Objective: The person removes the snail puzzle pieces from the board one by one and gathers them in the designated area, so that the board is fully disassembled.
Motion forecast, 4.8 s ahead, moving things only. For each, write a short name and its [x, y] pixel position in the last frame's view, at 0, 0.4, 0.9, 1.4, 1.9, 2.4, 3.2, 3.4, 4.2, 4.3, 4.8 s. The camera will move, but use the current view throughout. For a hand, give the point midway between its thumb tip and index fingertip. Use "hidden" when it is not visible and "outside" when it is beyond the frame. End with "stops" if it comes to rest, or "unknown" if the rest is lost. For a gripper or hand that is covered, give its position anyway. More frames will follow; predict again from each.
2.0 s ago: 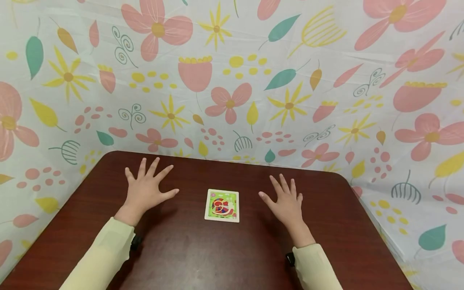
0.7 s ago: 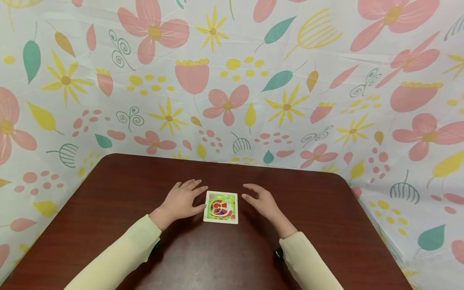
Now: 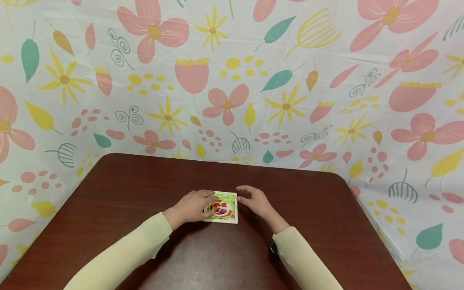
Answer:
left hand: [223, 206] [229, 210] [230, 212] stops

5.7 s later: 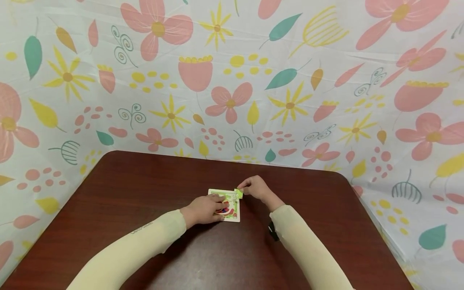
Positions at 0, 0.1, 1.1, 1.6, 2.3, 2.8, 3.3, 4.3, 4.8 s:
green corner puzzle piece: [239, 194] [241, 194] [266, 196] [275, 196] [286, 198] [288, 199] [292, 200] stops
right hand: [248, 190] [250, 190] [274, 192] [283, 193] [295, 194] [297, 195] stops

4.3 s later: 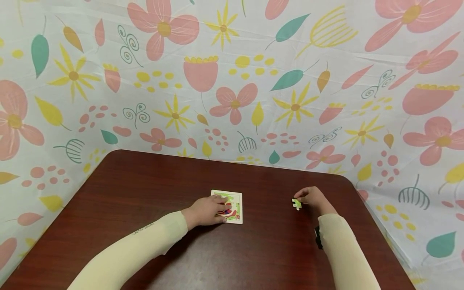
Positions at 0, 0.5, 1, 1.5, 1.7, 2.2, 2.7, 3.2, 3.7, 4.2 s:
right hand: [305, 199] [304, 199] [305, 199] [305, 197] [304, 192] [284, 183] [265, 184] [253, 188] [244, 191] [241, 195]

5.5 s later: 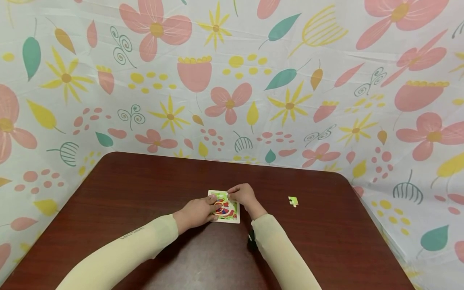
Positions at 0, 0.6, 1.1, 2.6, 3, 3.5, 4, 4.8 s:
green edge puzzle piece with red spot: [224, 197] [225, 197] [225, 197] [232, 192] [239, 191] [247, 190] [254, 188] [266, 190]
right hand: [235, 195] [235, 195] [236, 194] [244, 190] [251, 189] [258, 188] [266, 186] [278, 188]

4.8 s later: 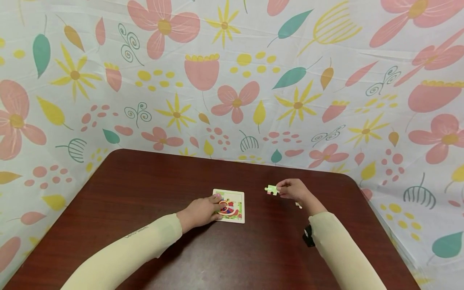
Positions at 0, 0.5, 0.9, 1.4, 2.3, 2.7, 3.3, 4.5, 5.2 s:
green edge puzzle piece with red spot: [272, 190] [276, 193] [278, 195] [279, 197] stops
right hand: [284, 188] [289, 192] [290, 193] [291, 195] [292, 198] [292, 198] [292, 198] [273, 187] [253, 186]

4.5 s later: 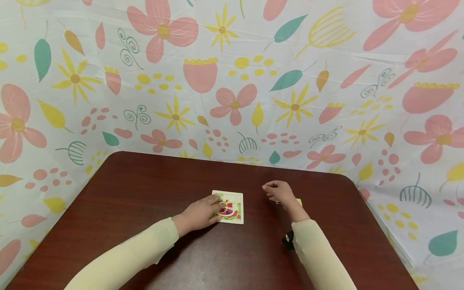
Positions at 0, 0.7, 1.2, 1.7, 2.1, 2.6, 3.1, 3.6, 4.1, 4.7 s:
right hand: [271, 187] [252, 187] [239, 191] [232, 193] [231, 194] [232, 191] [229, 192] [230, 192] [230, 192] [237, 190]

